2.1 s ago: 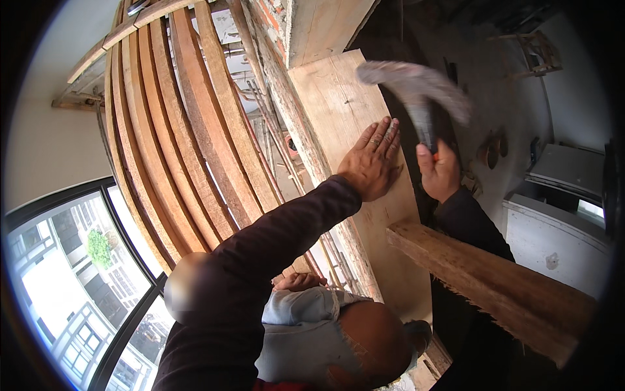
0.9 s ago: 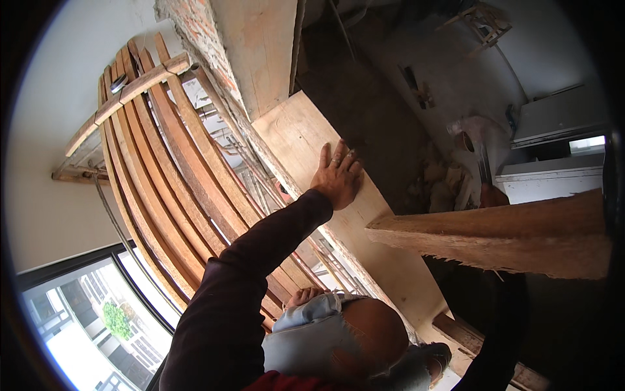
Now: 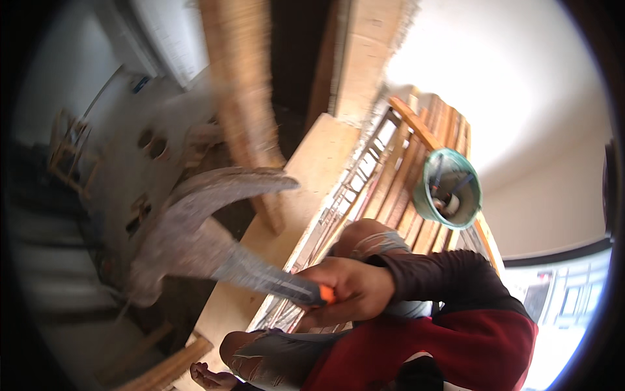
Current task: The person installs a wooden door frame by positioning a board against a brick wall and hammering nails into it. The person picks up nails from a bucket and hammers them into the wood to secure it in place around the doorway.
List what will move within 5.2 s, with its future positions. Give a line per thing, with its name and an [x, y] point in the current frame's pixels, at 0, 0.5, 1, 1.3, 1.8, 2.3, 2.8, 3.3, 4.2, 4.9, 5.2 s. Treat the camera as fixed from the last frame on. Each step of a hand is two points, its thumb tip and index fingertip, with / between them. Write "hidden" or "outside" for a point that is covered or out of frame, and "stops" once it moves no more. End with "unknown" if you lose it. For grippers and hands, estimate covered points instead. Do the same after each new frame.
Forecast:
claw hammer with orange grip: [256, 274] [491, 134] [477, 209] [479, 220] [477, 218] [475, 212] [472, 204] [413, 168] [412, 156] [385, 109] [387, 85]
left hand: [197, 364]/[192, 362] [364, 171]/[361, 173] [413, 181]/[409, 183] [409, 190]/[404, 191] [418, 191]/[414, 192] [432, 183]/[429, 184] [428, 160]/[421, 164] [335, 90]/[333, 94] [327, 48]/[328, 50] [337, 43]/[339, 45] [343, 44]/[345, 46]
right hand: [304, 325]/[298, 314] [473, 158]/[476, 161] [461, 217]/[464, 220] [463, 228]/[466, 231] [460, 228]/[462, 231] [459, 226]/[462, 227] [455, 218]/[458, 218] [407, 192]/[413, 195] [408, 178]/[415, 179] [398, 119]/[413, 113] [399, 97]/[416, 93]

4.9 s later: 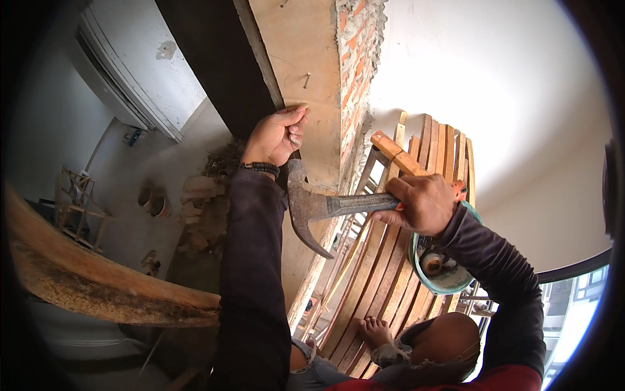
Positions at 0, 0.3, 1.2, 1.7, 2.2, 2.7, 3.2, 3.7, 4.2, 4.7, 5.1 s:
claw hammer with orange grip: [359, 203] [361, 162] [363, 179] [380, 198] [448, 155] [493, 177] [471, 181] [432, 177] [380, 195] [375, 181] [371, 148]
left hand: [295, 109]/[300, 110] [304, 106]/[309, 107] [302, 106]/[308, 107] [300, 111]/[297, 106] [349, 124]/[292, 109] [332, 131]/[280, 117] [326, 141]/[318, 135] [334, 134]/[277, 125] [353, 124]/[294, 113] [319, 107]/[314, 108] [320, 105]/[312, 107]
right hand: [375, 218]/[398, 198] [377, 180]/[402, 165] [374, 197]/[399, 184] [384, 223]/[408, 217] [447, 194]/[455, 212] [498, 191]/[489, 198] [479, 197]/[471, 195] [445, 199]/[446, 194] [395, 216]/[411, 196] [390, 201]/[406, 180] [387, 167]/[407, 150]

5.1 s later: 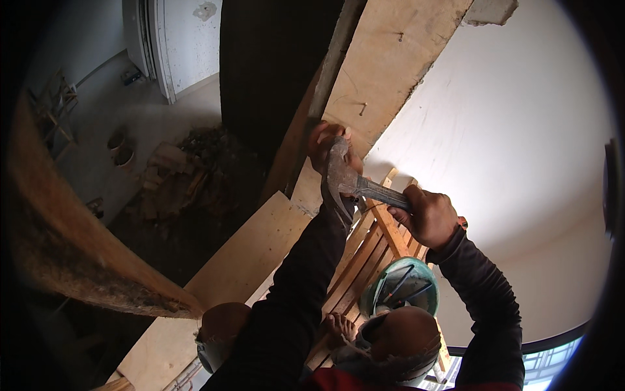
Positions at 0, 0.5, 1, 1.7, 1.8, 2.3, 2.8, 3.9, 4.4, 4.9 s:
claw hammer with orange grip: [379, 193] [384, 207] [377, 210] [381, 194] [378, 203] [370, 239] [377, 191] [377, 178] [365, 221] [372, 172]
left hand: [348, 134]/[339, 132] [347, 134]/[342, 132] [370, 162]/[312, 130] [375, 163]/[311, 132] [373, 161]/[310, 131] [373, 158]/[313, 129] [374, 163]/[310, 130] [371, 158]/[312, 128] stops
right hand: [388, 215]/[409, 206] [391, 218]/[412, 203] [387, 226]/[410, 208] [389, 215]/[413, 206] [386, 220]/[412, 210] [382, 230]/[406, 216] [385, 214]/[407, 210] [384, 202]/[406, 195] [376, 221]/[399, 205] [383, 192]/[405, 189]

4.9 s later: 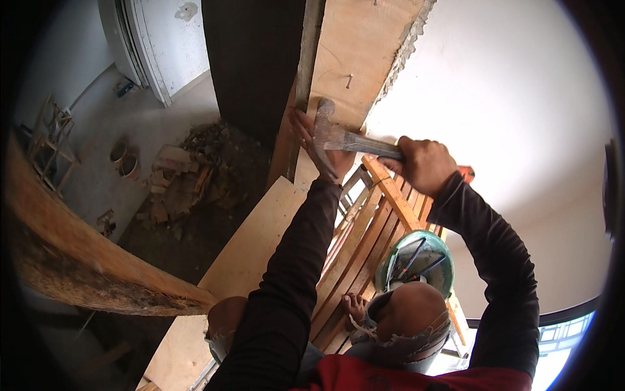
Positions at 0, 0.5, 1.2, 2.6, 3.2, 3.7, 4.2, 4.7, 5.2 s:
claw hammer with orange grip: [369, 147] [364, 188] [469, 253] [333, 189] [349, 157] [312, 159] [301, 176] [320, 171] [460, 210]
thin steel nail: [349, 81] [349, 81] [349, 81] [349, 81] [349, 81] [349, 81] [327, 101] hidden hidden
left hand: [364, 133]/[302, 112] [360, 131]/[301, 114] [349, 87]/[329, 89] [251, 90]/[255, 112] [395, 163]/[326, 128] [314, 247]/[271, 191] [308, 87]/[282, 107] [330, 64]/[306, 84] unknown
right hand: [382, 167]/[406, 161] [378, 190]/[402, 175] [466, 261]/[467, 268] [321, 213]/[324, 215] [316, 135]/[302, 155] [281, 173]/[285, 173] [273, 200]/[284, 193] [295, 202]/[305, 197] [445, 296]/[431, 288]

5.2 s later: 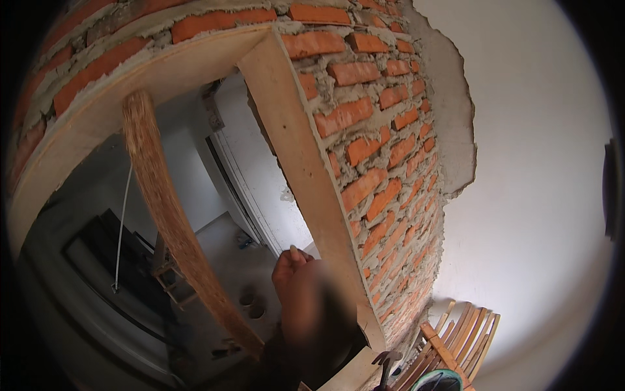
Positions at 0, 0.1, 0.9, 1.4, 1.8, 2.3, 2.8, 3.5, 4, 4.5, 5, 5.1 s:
claw hammer with orange grip: [384, 376] [397, 375] [402, 158] [364, 137] [424, 265] outside outside [475, 381] [482, 307] [332, 247] [329, 206] [328, 214]
left hand: [299, 254]/[308, 261] [284, 208]/[296, 218] [269, 155]/[289, 165] [281, 154]/[300, 160] [275, 148]/[289, 156] [263, 163]/[272, 167] [244, 196]/[262, 179] [246, 192]/[262, 178] [281, 171]/[295, 167] [289, 171]/[304, 170] [307, 168]/[313, 169] [311, 169]/[315, 169]
right hand: outside outside [391, 180]/[372, 196] [359, 150]/[350, 177] [418, 284]/[406, 300] outside outside [473, 388]/[470, 389] [461, 337]/[468, 314] [353, 272]/[362, 240] [353, 226]/[369, 209] [353, 230]/[369, 211]

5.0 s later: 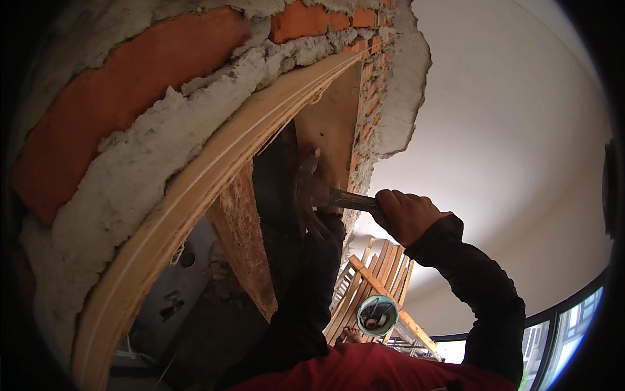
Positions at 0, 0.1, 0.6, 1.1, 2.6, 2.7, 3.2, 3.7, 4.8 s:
claw hammer with orange grip: [353, 201] [354, 207] [359, 197] [363, 222] [364, 228] [362, 214] [361, 198] [366, 208] [350, 188]
left hand: [308, 153]/[309, 151] [311, 153]/[311, 151] [304, 154]/[302, 151] [321, 170]/[305, 161] [321, 171]/[301, 163] [319, 172]/[301, 162] [322, 169]/[301, 161] [328, 170]/[307, 162] [319, 173]/[300, 166]
right hand: [374, 218]/[384, 207] [375, 221]/[385, 210] [376, 212]/[382, 201] [378, 230]/[385, 217] [372, 221]/[381, 207] [372, 209]/[384, 197] [365, 214]/[382, 201] [370, 208]/[388, 198] [361, 203]/[380, 196]

